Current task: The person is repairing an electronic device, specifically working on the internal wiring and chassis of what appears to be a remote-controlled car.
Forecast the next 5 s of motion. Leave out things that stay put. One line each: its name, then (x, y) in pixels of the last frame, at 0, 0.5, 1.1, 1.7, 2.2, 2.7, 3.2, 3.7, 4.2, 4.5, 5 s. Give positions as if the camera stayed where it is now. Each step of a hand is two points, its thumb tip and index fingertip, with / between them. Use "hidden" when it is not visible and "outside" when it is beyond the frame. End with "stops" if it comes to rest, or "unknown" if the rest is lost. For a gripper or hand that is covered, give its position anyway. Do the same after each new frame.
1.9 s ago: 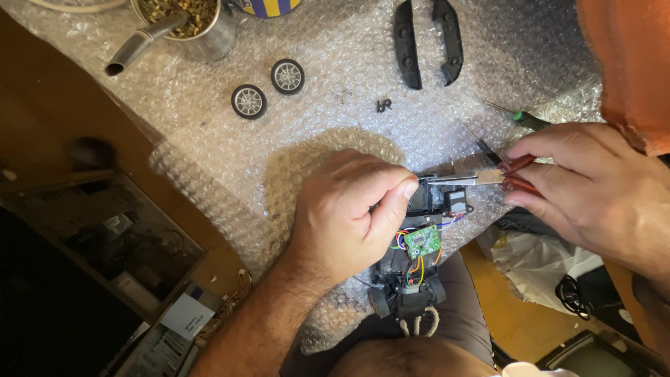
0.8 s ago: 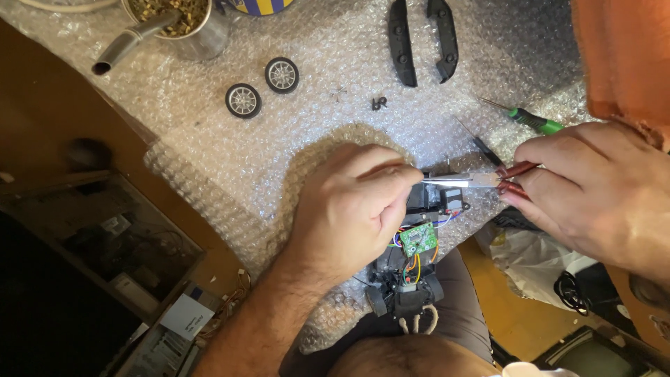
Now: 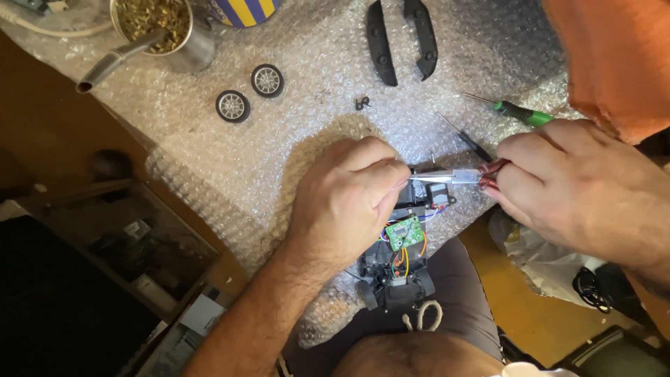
red-handled needle-nose pliers: (470, 176) (468, 176) (468, 178) (469, 181) (468, 181) (490, 184) (510, 210) (500, 203) (495, 188) (494, 184) (497, 182)
left hand: (400, 171)/(395, 183) (399, 171)/(401, 181) (394, 169)/(397, 185) (399, 169)/(400, 183) (415, 176)/(417, 180) (409, 174)/(422, 184) (409, 176)/(422, 181) (414, 172)/(425, 179) (431, 198)/(427, 164) (430, 180)/(429, 174) (440, 219)/(412, 161)
right hand: (483, 191)/(516, 173) (488, 194)/(519, 176) (486, 187)/(528, 182) (522, 178)/(533, 185) (523, 183)/(535, 192) (508, 194)/(547, 185) (514, 230)/(538, 216) (508, 225)/(522, 211) (504, 209)/(515, 199) (503, 207)/(513, 196) (513, 206)/(514, 193)

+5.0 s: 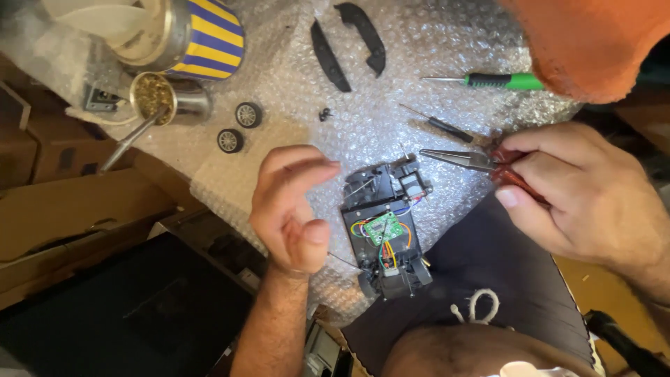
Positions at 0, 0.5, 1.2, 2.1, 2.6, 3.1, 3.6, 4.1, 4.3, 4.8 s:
red-handled needle-nose pliers: (486, 162) (501, 130) (474, 114) (469, 117) stops
left hand: (317, 229)/(336, 171) (180, 250)/(269, 169) (285, 292)/(280, 264) (385, 360)/(332, 296) (334, 321)/(312, 244) (370, 313)/(339, 225) (348, 255)/(320, 215) (377, 183)/(379, 165) (382, 172)/(385, 164) (382, 165)/(385, 166)
right hand: (502, 188)/(509, 172) (512, 170)/(504, 149) (481, 154)/(508, 138) (447, 255)/(455, 219) (439, 285)/(427, 278) (435, 286)/(415, 286) (432, 288)/(417, 284) (433, 276)/(418, 270) (438, 270)/(415, 266) (439, 273)/(423, 266)

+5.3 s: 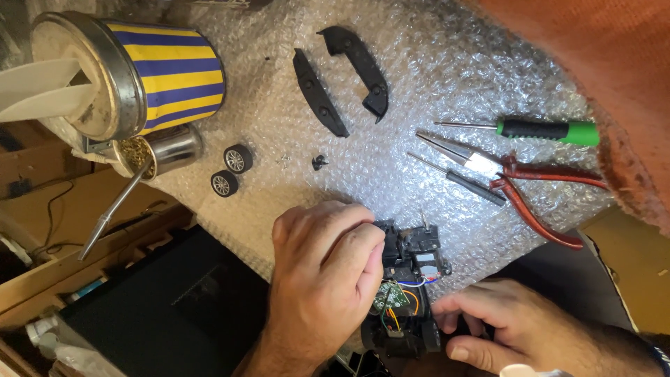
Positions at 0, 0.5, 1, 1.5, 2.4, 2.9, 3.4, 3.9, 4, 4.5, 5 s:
left hand: (370, 226)/(379, 240) (369, 223)/(376, 242) (307, 287)/(295, 254) (299, 266)/(297, 261) (257, 351)/(267, 335) (257, 355)/(270, 338) (259, 371)/(274, 349) outside/(266, 356) outside/(268, 353) (261, 364)/(276, 344) (254, 370)/(265, 351)
right hand: (450, 351)/(428, 327) (447, 350)/(429, 327) (466, 338)/(444, 305) (526, 333)/(510, 295) (396, 267)/(364, 245) (374, 274)/(362, 253) (388, 269)/(369, 255) (402, 265)/(384, 249) (400, 272)/(380, 249) (447, 271)/(385, 255) (444, 274)/(391, 245)

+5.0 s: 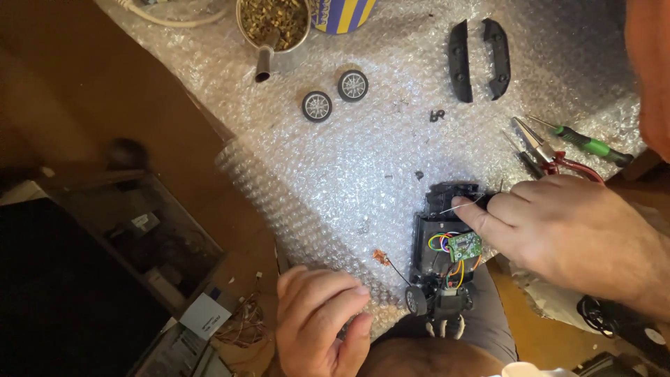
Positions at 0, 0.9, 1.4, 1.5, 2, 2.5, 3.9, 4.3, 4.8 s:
black RC car chassis with green circuit board: (447, 250) (447, 250) (447, 250) (447, 250) (447, 250) (451, 244) (446, 244) (459, 251) (462, 257)
left hand: (366, 314)/(366, 295) (396, 293)/(404, 281) (393, 298)/(398, 294) (397, 305)/(402, 294) (422, 316)/(414, 293) (400, 312)/(408, 305) (446, 354)/(443, 360) outside outside/(538, 373)
right hand: (508, 230)/(463, 206) (491, 213)/(470, 205) (496, 212)/(500, 226) (498, 213)/(500, 227) (548, 319)/(535, 329) (450, 319)/(440, 308) (444, 320)/(423, 304) (448, 328)/(420, 305) (454, 315)/(446, 309)

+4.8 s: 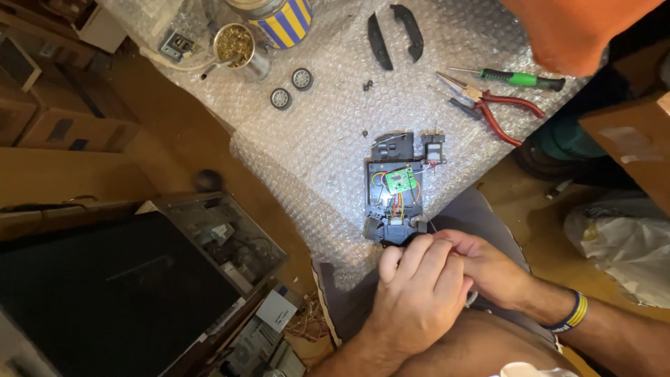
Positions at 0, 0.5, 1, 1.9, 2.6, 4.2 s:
small black plastic car part: (431, 273) (457, 277) (488, 282) hidden (429, 348) outside
left hand: (471, 273)/(454, 270) (397, 310)/(393, 295) (458, 348)/(458, 316) (449, 347)/(434, 344) (422, 366)/(423, 340) outside
right hand: (435, 260)/(430, 256) (500, 257)/(475, 235) (487, 297)/(489, 229) (444, 316)/(434, 329) (440, 354)/(442, 333) outside

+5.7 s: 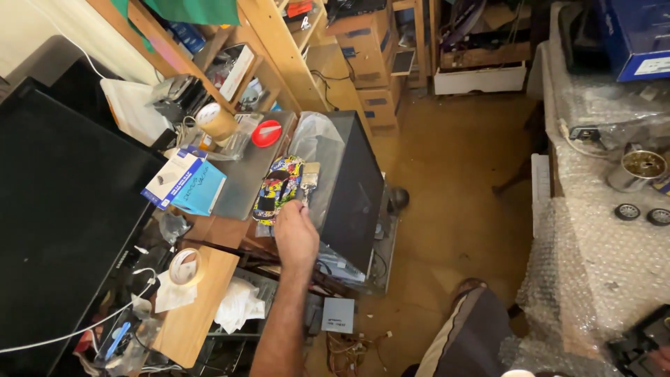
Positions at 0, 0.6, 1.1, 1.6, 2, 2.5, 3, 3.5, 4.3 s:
small black plastic car part: hidden hidden hidden hidden (364, 281) (495, 292) outside outside outside
paintbrush with paint-spattered handle: (308, 186) (308, 186) (314, 187) (328, 181) (394, 255) outside outside outside outside
left hand: (305, 210)/(304, 207) (304, 207)/(302, 202) (304, 201)/(299, 195) (318, 204)/(319, 201) (360, 287)/(363, 278) (486, 292)/(491, 288) outside outside outside

